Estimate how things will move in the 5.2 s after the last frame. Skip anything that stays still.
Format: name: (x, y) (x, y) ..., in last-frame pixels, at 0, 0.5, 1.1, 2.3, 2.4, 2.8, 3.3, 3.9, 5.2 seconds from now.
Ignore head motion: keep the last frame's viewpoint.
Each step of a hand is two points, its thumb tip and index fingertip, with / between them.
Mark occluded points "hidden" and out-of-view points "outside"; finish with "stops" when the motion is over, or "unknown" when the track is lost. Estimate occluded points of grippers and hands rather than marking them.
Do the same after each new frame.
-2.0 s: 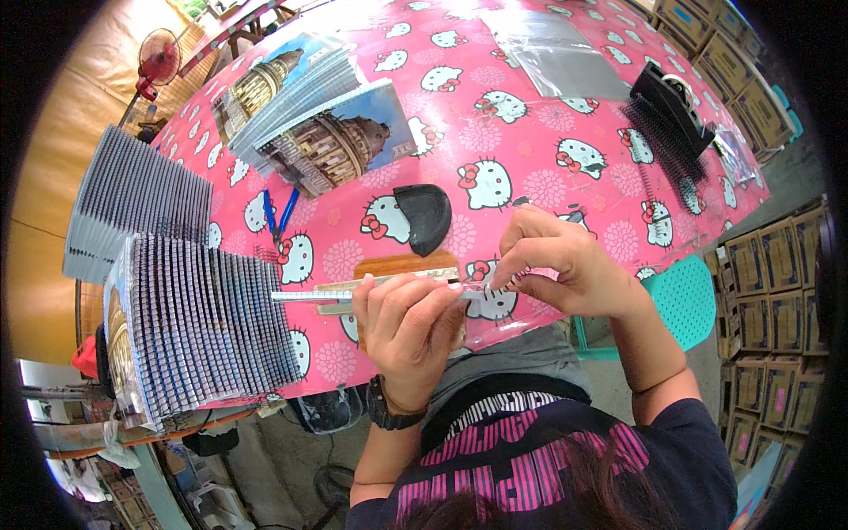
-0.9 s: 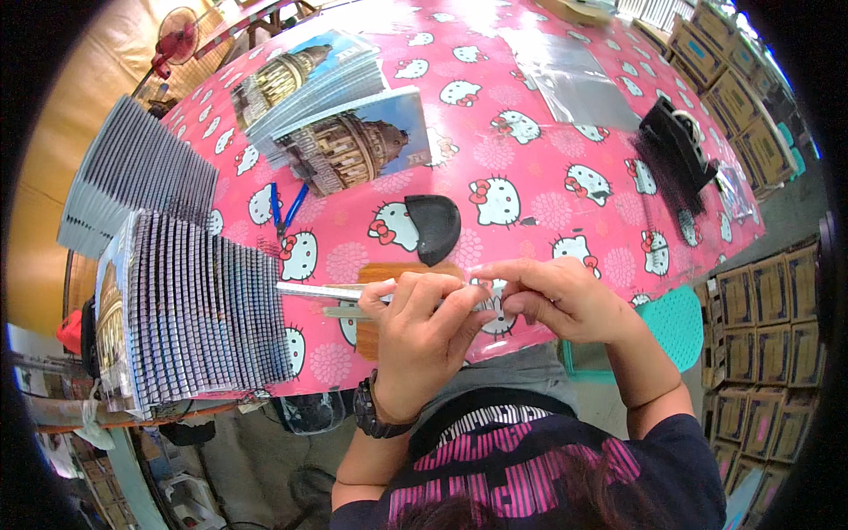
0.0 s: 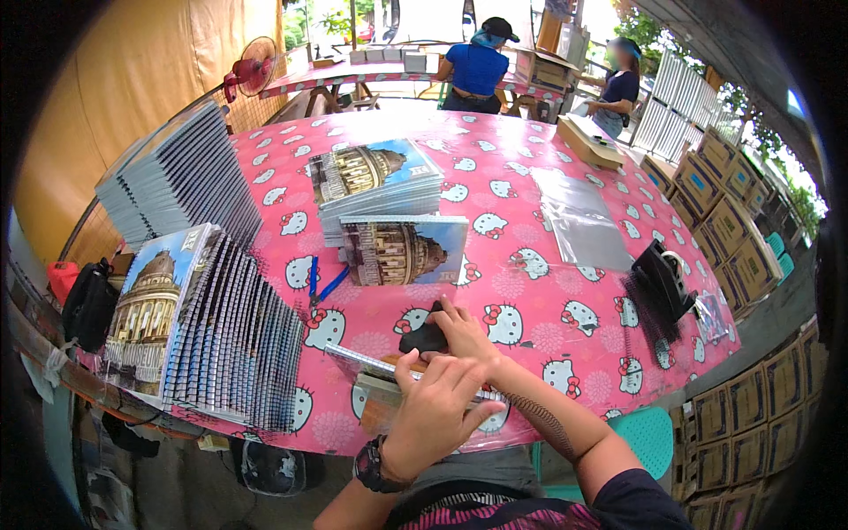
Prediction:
black rubber half-round pad: (424, 338) (474, 343) (509, 385) (446, 361) (434, 340) (411, 339) (406, 338) (401, 403) (457, 326)
notebook with museum cover: (395, 374) (403, 376) (408, 382) (414, 382) (420, 383) (411, 382) (406, 383) (372, 369) (420, 391)
black spiral binding coil: (537, 412) (536, 384) (573, 416) (503, 397) (482, 385) (450, 377) (435, 377) hidden (442, 375)
left hand: (495, 400)/(486, 389) (490, 398)/(476, 380) (461, 399)/(439, 349) (375, 361)/(346, 329) (373, 360)/(349, 330) (372, 359)/(353, 329) (371, 356)/(357, 327) (372, 353)/(361, 325) (387, 356)/(374, 330)
right hand: (428, 354)/(432, 318) (486, 356)/(476, 341) (516, 388)/(487, 376) (469, 349)/(449, 350) (467, 347)/(441, 349) (434, 335)/(426, 333) (434, 351)/(411, 324) (440, 429)/(399, 369) (474, 337)/(469, 307)

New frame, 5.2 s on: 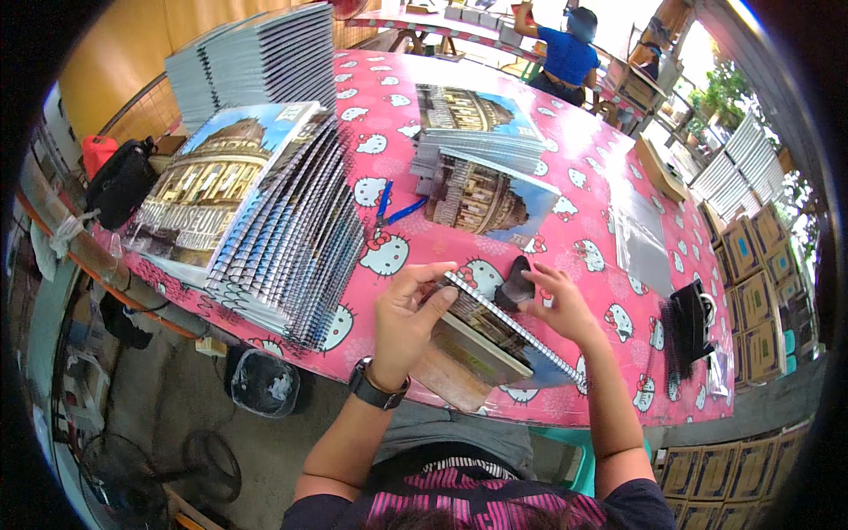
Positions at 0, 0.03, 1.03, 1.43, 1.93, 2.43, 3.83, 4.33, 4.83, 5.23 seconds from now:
notebook with museum cover: (496, 334) (500, 335) (562, 325) (179, 178) (222, 185) (224, 178) (229, 162) stops
notebook with museum cover: (489, 199) (489, 199) (489, 199) (489, 199) (489, 199) (489, 199) (509, 293) (493, 327) (430, 321) (475, 323)
black spiral binding coil: (514, 325) (521, 329) (552, 269) (241, 209) (277, 202) (275, 197) (261, 174) stops
left hand: (454, 293)/(448, 264) (460, 295)/(455, 265) (486, 305)/(407, 227) (96, 206)/(90, 196) (111, 223)/(140, 214) (121, 218)/(126, 209) (434, 277)/(416, 226) (433, 299)/(433, 257) (374, 266)/(376, 239) (525, 368)/(520, 306)
right hand: (524, 302)/(527, 272) (525, 305)/(526, 270) (652, 247)/(665, 194) (303, 56)/(305, 49) (322, 85)/(315, 94) (323, 92)/(326, 75) (578, 347)/(595, 308) (519, 382)/(523, 365) (643, 337)/(651, 329) (597, 350)/(592, 325)

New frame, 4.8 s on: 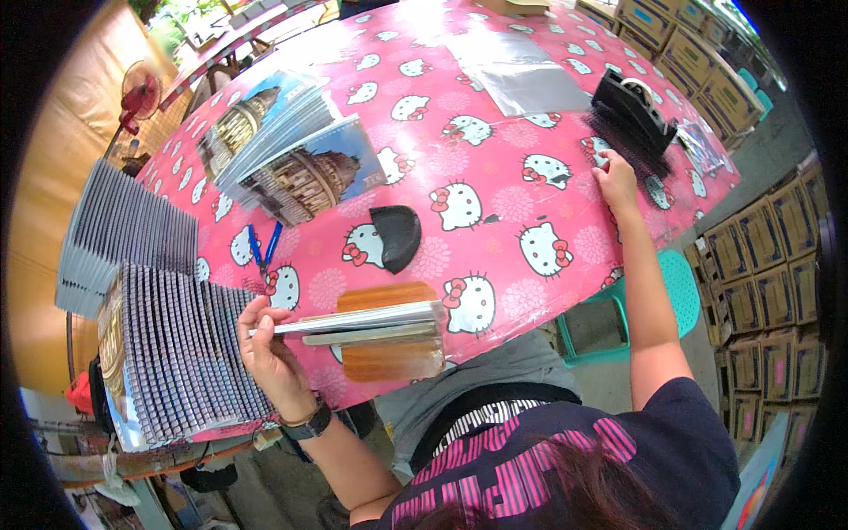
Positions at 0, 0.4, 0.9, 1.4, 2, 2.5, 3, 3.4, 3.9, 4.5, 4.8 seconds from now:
black rubber half-round pad: (398, 236) (398, 236) (398, 236) (398, 236) (398, 236) (399, 243) (445, 238) (432, 294) (401, 281) (391, 274) (390, 299)
notebook with museum cover: (347, 319) (348, 318) (345, 316) (339, 319) (328, 327) (325, 328) (326, 330) (338, 328) (342, 327) (356, 323) (362, 316)
black spiral binding coil: hidden (502, 230) (474, 280) (471, 289) (487, 302) (481, 306) (478, 301) (480, 304) (459, 301) (458, 298) (455, 308)
left hand: (259, 323)/(252, 296) (442, 315)/(376, 270) (446, 297)/(421, 271) (417, 315)/(414, 305) (442, 316)/(431, 302) (439, 314)/(426, 302) (420, 319)/(394, 305) (414, 323)/(389, 311) (414, 324)/(352, 273) (349, 321)/(258, 310) (336, 317)/(271, 303)
right hand: (597, 165)/(601, 151) (517, 240)/(495, 214) (473, 292)/(459, 271) (471, 305)/(453, 289) (440, 273)/(406, 240) (418, 265)/(394, 222) (486, 241)/(445, 235) (483, 261)/(448, 278) (439, 266)/(434, 273) (416, 269)/(407, 269) (411, 262)/(401, 266)

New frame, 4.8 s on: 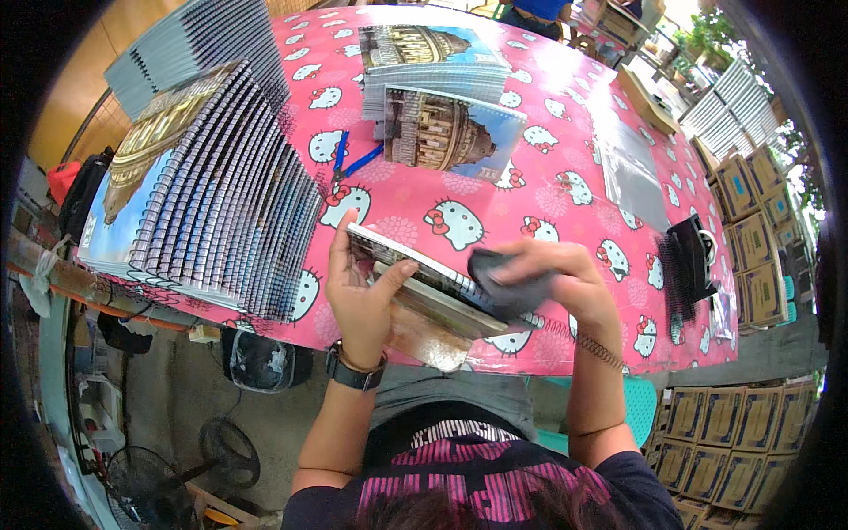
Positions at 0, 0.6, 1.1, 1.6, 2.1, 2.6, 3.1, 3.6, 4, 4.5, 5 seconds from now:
black rubber half-round pad: (509, 282) (467, 232) (457, 241) (416, 231) (450, 234) (477, 237) stops
notebook with museum cover: (437, 281) (439, 282) (442, 289) (441, 285) (491, 290) (500, 314) (85, 115) (154, 172) (148, 174) (146, 149) (146, 149)
notebook with museum cover: (452, 134) (452, 134) (452, 134) (452, 134) (452, 134) (452, 134) (452, 134) (452, 134) (452, 134) (435, 142) (454, 261)
black spiral binding coil: (537, 321) (497, 295) (474, 292) (457, 280) (519, 259) (340, 178) (160, 123) (208, 183) (191, 179) (184, 150) (184, 150)
left hand: (411, 267)/(351, 214) (381, 252)/(354, 216) (377, 253)/(360, 218) (375, 251)/(362, 218) (480, 265)/(467, 239) (497, 281)/(479, 230) unknown
right hand: (540, 263)/(506, 261) (492, 247)/(486, 227) (458, 237)/(447, 228) (441, 227)/(424, 218) (498, 281)/(496, 209) (510, 278)/(506, 227) outside (229, 64)/(231, 63) (237, 75)/(241, 50) (499, 150)/(491, 127) (525, 321)/(530, 301)

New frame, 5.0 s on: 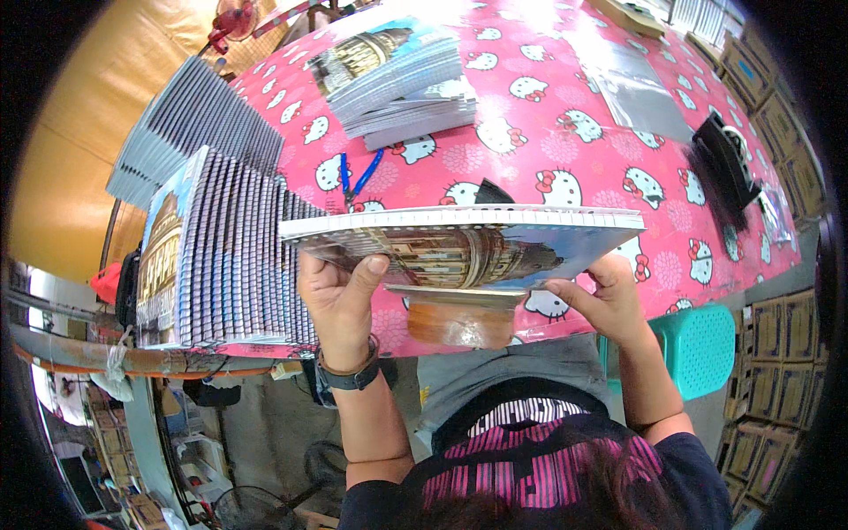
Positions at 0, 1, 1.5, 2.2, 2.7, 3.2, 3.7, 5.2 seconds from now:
black rubber half-round pad: (493, 193) (493, 193) (493, 193) (493, 193) (493, 193) (493, 193) (493, 193) (548, 237)
notebook with museum cover: (461, 245) (406, 289) (417, 282) (441, 272) (440, 271) (438, 277) (443, 273) (438, 267)
black spiral binding coil: hidden hidden hidden (607, 238) (579, 277) (573, 279) (572, 290) (586, 293)
left hand: (379, 258)/(337, 221) (342, 280)/(337, 255) (343, 254)/(355, 240) (540, 295)/(516, 255) (523, 291)/(524, 273) (519, 296)/(521, 284) (534, 300)/(536, 283) (535, 291)/(518, 273)
right hand: (551, 284)/(550, 262) (656, 202)/(659, 192) (708, 198)/(708, 184) (615, 246)/(599, 219) (568, 291)/(557, 274) (564, 290)/(552, 276) (563, 296)/(543, 256) (611, 244)/(542, 237)

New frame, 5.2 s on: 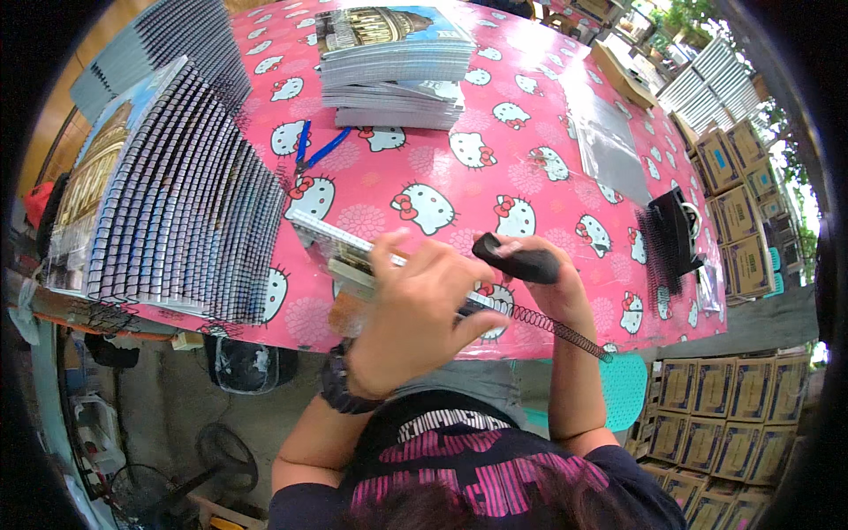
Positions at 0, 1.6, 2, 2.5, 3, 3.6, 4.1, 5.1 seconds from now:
black rubber half-round pad: (517, 260) (455, 247) (468, 232) (431, 237) (385, 209) (411, 203) stops
notebook with museum cover: (391, 265) (421, 279) (425, 282) (424, 277) (425, 277) (463, 284) (482, 303) (117, 180)
black spiral binding coil: (543, 322) (500, 310) (493, 308) (466, 290) (442, 265) (462, 235) (332, 203) (171, 178)
left hand: (490, 311)/(479, 289) (364, 247)/(335, 204) (364, 253)/(338, 208) (364, 248)/(345, 205) (361, 246)/(345, 204) (441, 252)/(433, 224) (485, 278)/(462, 245) (36, 246)/(65, 221)
right hand: (579, 280)/(504, 259) (469, 257)/(462, 233) (498, 253)/(448, 235) (446, 231)/(411, 229) (389, 218)/(389, 208) (477, 254)/(476, 189) (505, 292)/(517, 241) (184, 48)/(186, 51)

